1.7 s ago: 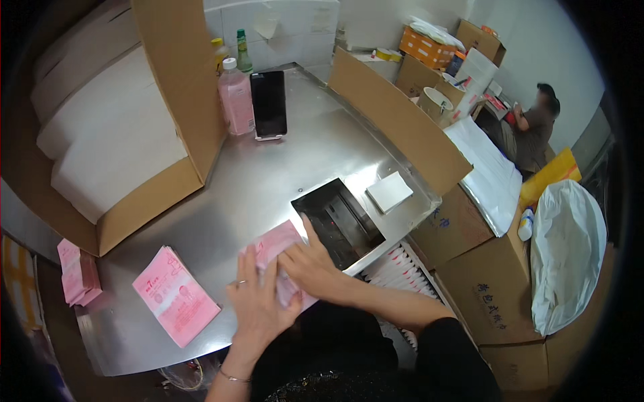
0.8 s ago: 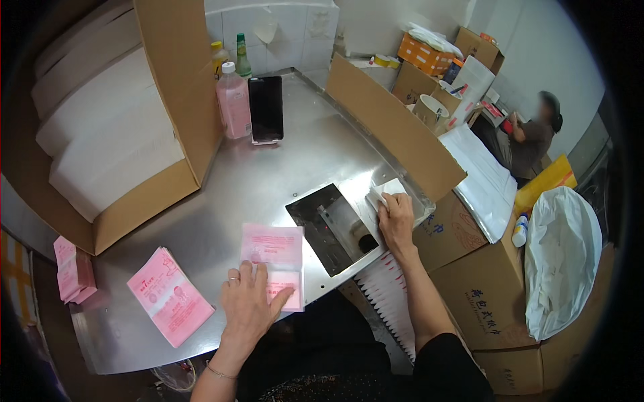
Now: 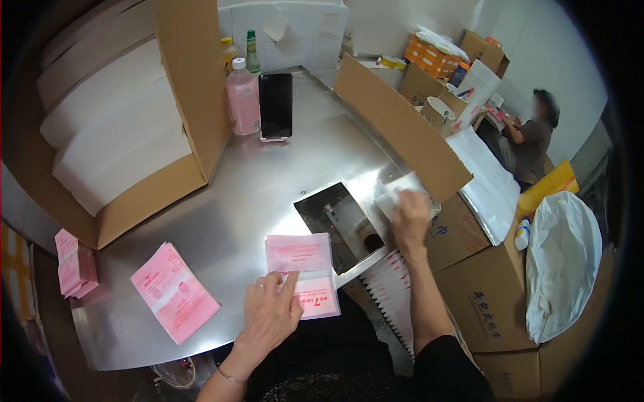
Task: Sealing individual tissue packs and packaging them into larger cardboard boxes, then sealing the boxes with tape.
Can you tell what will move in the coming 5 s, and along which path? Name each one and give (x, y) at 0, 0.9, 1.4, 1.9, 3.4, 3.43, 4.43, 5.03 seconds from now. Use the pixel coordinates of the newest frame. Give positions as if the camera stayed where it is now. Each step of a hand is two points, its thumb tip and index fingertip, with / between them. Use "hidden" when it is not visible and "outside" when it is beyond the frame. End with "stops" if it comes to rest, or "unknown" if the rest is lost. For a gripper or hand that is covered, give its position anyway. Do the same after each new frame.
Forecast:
pink plastic tissue wrapper: (301, 275) (301, 275) (299, 276) (306, 239) hidden hidden hidden hidden
thin stack of white tissues: (402, 194) (394, 197) (390, 203) (390, 203) (296, 304) (296, 304) (385, 200) (385, 200)
long block of white tissues: (121, 144) (121, 144) (121, 144) (121, 144) (121, 144) (121, 144) (98, 140) (106, 137)
left hand: (295, 299)/(294, 274) (294, 299)/(293, 275) (295, 304)/(294, 280) (280, 304)/(272, 270) (286, 293)/(286, 287) (285, 293)/(286, 287) (122, 198)/(94, 185) (95, 165)/(64, 167)
right hand: (400, 206)/(400, 194) (390, 205)/(391, 209) (354, 241)/(349, 223) (306, 234)/(303, 228) (303, 301)/(296, 293) (303, 300)/(296, 292) (168, 165)/(181, 122) (157, 125)/(181, 86)

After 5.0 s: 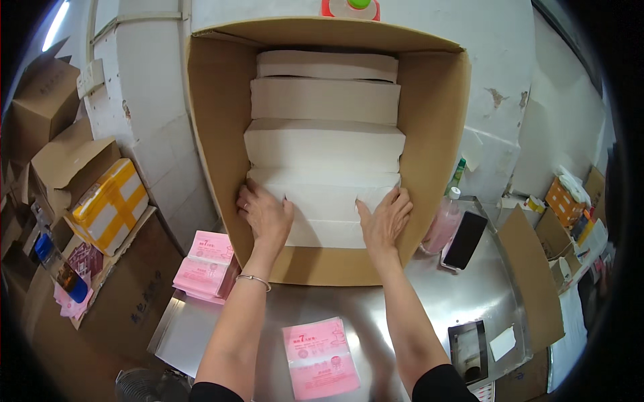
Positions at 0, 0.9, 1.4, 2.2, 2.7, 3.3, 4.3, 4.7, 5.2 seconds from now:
thin stack of white tissues: (502, 343) (502, 343) (502, 343) (502, 343) (502, 343) (502, 343) (523, 343) (526, 353) (525, 316)
long block of white tissues: (323, 196) (354, 269) (437, 304) (418, 304) (409, 305) hidden hidden hidden hidden
stack of white tissues: hidden hidden hidden (516, 297) (516, 297) (516, 297) (521, 326) stops
stack of white tissues: hidden hidden hidden hidden (492, 288) (491, 291) (506, 314) (516, 307) (516, 307)
stack of white tissues: hidden hidden hidden hidden hidden (472, 277) (494, 296) (515, 284) (515, 284)
stack of white tissues: hidden hidden hidden hidden hidden (394, 309) (480, 282) (505, 265) (505, 265)
stack of pink wrappers: (320, 359) (320, 359) (320, 359) (320, 359) (320, 359) (320, 359) (320, 359) (320, 359) (330, 349)
left hand: (283, 204)/(248, 183) (257, 279)/(212, 243) (374, 309)/(355, 274) (365, 301)/(350, 275) (376, 300)/(357, 281) (387, 326)/(371, 282) (467, 280)/(463, 282) (473, 297)/(469, 282) (314, 359)/(309, 337)
right hand: (361, 206)/(399, 185) (374, 279)/(413, 241) (452, 326)/(464, 300) (450, 325)/(464, 291) (460, 319)/(465, 292) (446, 311)/(446, 296) (515, 346)/(509, 348) (520, 360)/(521, 356) (510, 332)/(517, 318)

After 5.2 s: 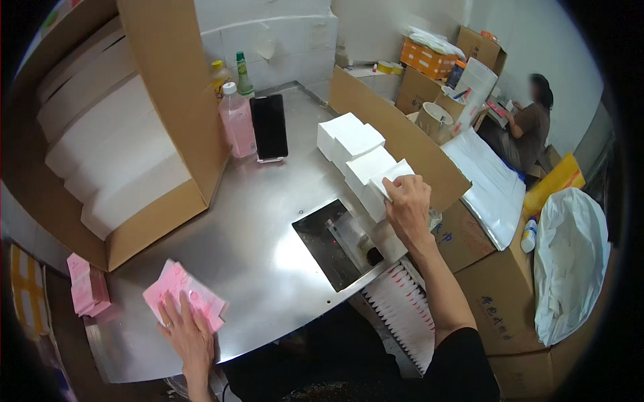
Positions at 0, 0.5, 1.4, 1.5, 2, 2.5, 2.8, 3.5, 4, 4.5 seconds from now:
pink plastic tissue wrapper: hidden (180, 289) (282, 269) (285, 279) (287, 281) (296, 279) (331, 244) (361, 253) hidden hidden
left hand: (196, 314)/(179, 295) (176, 309)/(176, 307) (307, 305)/(283, 270) (296, 307)/(279, 275) (301, 301)/(283, 282) (300, 315)/(291, 277) (282, 334)/(289, 314) (294, 319)/(297, 302) (288, 314)/(277, 283) (296, 304)/(274, 287)
right hand: (389, 200)/(387, 183) (383, 195)/(387, 194) (285, 287)/(281, 275) (291, 295)/(285, 287) (388, 198)/(390, 190) (301, 283)/(295, 274) (335, 249)/(335, 247) (389, 204)/(387, 188) (299, 303)/(292, 290) (387, 204)/(388, 193)

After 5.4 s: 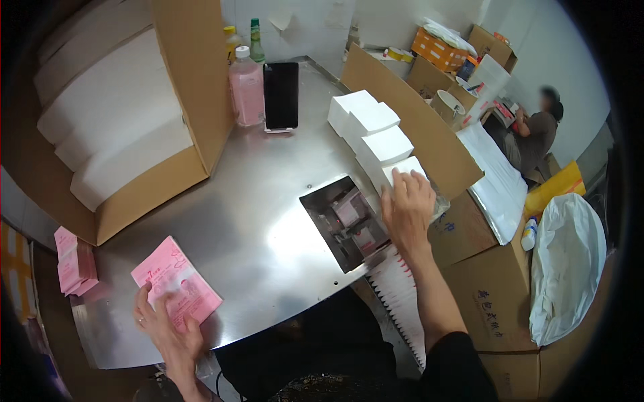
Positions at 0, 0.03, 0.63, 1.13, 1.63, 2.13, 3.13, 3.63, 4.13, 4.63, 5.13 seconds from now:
pink plastic tissue wrapper: (176, 282) (177, 282) (281, 266) (308, 267) (283, 259) (293, 259) (354, 211) hidden hidden hidden hidden
pink plastic tissue wrapper: hidden hidden hidden hidden hidden hidden (178, 280) (309, 267) (285, 260) (300, 268) (306, 255)
left hand: (198, 313)/(190, 300) (191, 311)/(182, 298) (287, 289)/(287, 281) (307, 292)/(307, 281) (296, 290)/(284, 254) (304, 285)/(286, 268) (189, 311)/(182, 298) (310, 294)/(309, 277) (302, 291)/(283, 251) (309, 293)/(287, 256) (313, 288)/(298, 264)
right hand: (379, 196)/(384, 192) (389, 191)/(394, 188) (401, 183)/(401, 182) (402, 190)/(400, 172) (306, 273)/(298, 263) (402, 186)/(402, 177) (391, 195)/(393, 184) (379, 216)/(377, 197) (299, 277)/(291, 264) (351, 240)/(348, 226) (396, 192)/(398, 186)

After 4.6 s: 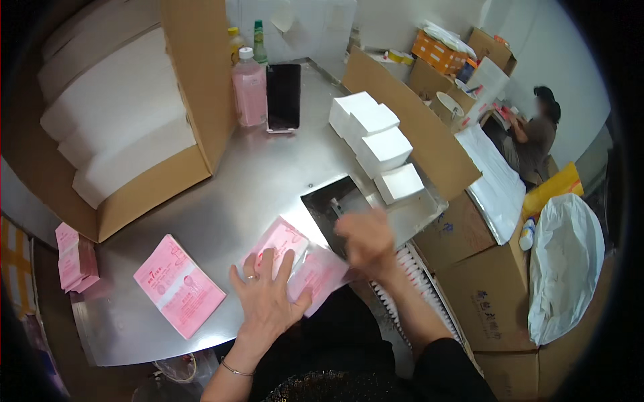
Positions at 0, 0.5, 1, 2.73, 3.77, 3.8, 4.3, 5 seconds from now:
pink plastic tissue wrapper: (297, 266) (302, 254) (298, 237) hidden hidden hidden hidden hidden
pink plastic tissue wrapper: hidden hidden hidden (282, 249) (282, 247) (283, 247) (282, 251) (294, 243)
left hand: (306, 291)/(284, 254) (310, 286)/(295, 262) (304, 292)/(301, 248) (305, 285)/(281, 249) (299, 285)/(279, 262) (300, 283)/(280, 261) (306, 282)/(278, 261) (312, 287)/(296, 242)
right hand: (347, 238)/(344, 225) (391, 191)/(393, 186) (304, 250)/(296, 235) (299, 265)/(292, 249) (353, 216)/(356, 206) (368, 205)/(372, 197) (389, 200)/(388, 189) (296, 262)/(294, 249)

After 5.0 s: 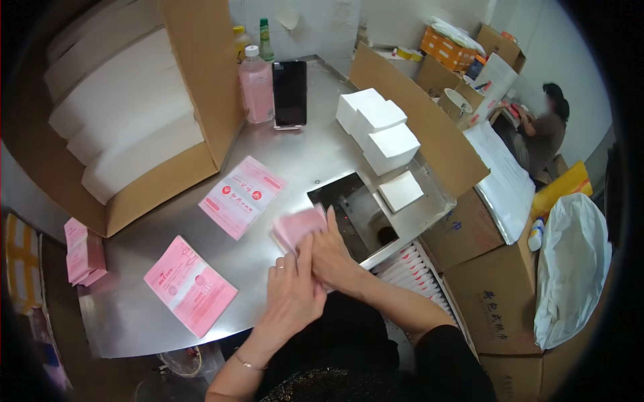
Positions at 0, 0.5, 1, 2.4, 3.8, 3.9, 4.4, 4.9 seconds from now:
stack of white tissues: (401, 191) (401, 191) (401, 191) (401, 191) (366, 161) (311, 250) hidden hidden
stack of white tissues: (391, 148) (391, 148) (391, 148) (391, 148) (391, 148) (391, 148) (391, 148) (395, 167)
pink plastic tissue wrapper: (302, 239) (348, 224) (348, 224) hidden hidden hidden hidden hidden
pink plastic tissue wrapper: (241, 197) (248, 195) (242, 209) (293, 255) (314, 257) (308, 254) (343, 223) (367, 220)
left hand: (318, 283)/(304, 238) (233, 196)/(215, 180) (229, 225)/(219, 222) (302, 273)/(290, 244) (315, 282)/(304, 259) (308, 285)/(297, 256) (232, 300)/(219, 271) (195, 293)/(186, 277)
right hand: (304, 258)/(301, 245) (368, 213)/(372, 208) (390, 198)/(396, 196) (360, 226)/(360, 213) (374, 189)/(369, 168) (336, 262)/(326, 245) (345, 230)/(348, 230) (382, 186)/(394, 162)

